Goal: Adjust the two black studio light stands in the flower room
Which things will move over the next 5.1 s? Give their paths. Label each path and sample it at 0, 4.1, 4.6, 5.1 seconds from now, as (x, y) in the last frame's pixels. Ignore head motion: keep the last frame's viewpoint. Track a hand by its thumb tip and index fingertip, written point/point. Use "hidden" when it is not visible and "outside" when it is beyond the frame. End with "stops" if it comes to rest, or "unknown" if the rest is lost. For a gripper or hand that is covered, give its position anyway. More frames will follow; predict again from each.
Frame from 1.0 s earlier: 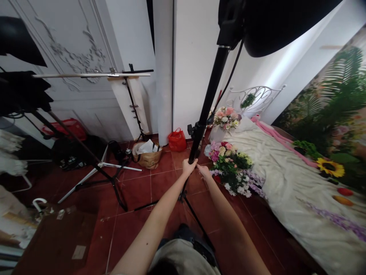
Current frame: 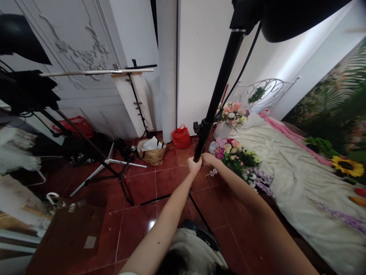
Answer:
black light stand with dome reflector lamp: (204, 130) (198, 152) (199, 148) (193, 141)
left hand: (201, 157)/(200, 162) (199, 165)/(195, 164) (200, 166)/(194, 163) (205, 167)/(198, 165)

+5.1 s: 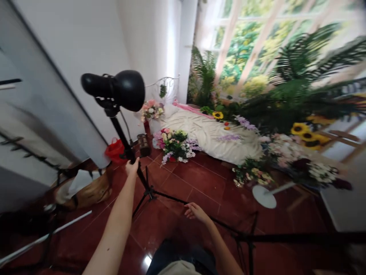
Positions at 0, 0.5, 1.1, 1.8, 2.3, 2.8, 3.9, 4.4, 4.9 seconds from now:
black light stand with dome reflector lamp: (128, 147) (140, 163) stops
black light stand with red-labeled LED light: (312, 238) (312, 238) outside outside outside outside outside outside outside
right hand: (188, 204)/(186, 207) (286, 232)/(275, 239) outside outside outside outside outside outside outside

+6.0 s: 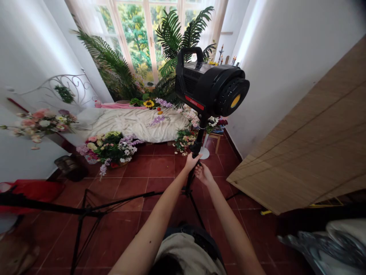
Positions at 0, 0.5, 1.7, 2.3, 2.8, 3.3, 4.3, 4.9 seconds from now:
black light stand with dome reflector lamp: (14, 200) (14, 200) (14, 200) (14, 200) (14, 200) outside outside outside
left hand: (202, 155)/(199, 156) (202, 155)/(199, 156) (167, 180)/(168, 182) (38, 233)/(41, 236) outside outside stops
right hand: (200, 163)/(198, 167) (196, 169)/(198, 170) (197, 165)/(200, 172) (112, 176)/(115, 178) (11, 208)/(8, 212) outside/(3, 200) outside outside

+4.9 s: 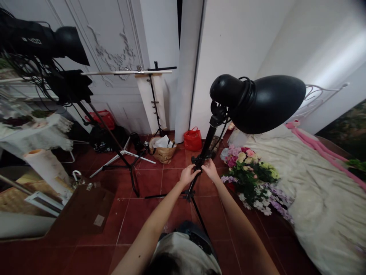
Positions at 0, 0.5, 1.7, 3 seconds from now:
black light stand with dome reflector lamp: (203, 154) (203, 151) (212, 119) (212, 121)
right hand: (202, 166)/(203, 160) (195, 160)/(197, 161) (208, 169)/(208, 163) (204, 162)/(205, 170)

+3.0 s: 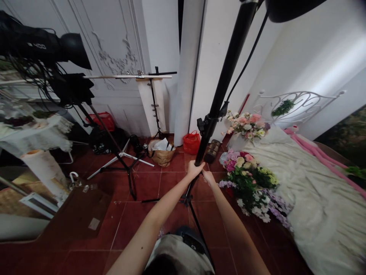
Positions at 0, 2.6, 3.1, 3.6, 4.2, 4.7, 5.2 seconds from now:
left hand: (205, 164)/(201, 168) outside/(215, 273) outside unknown

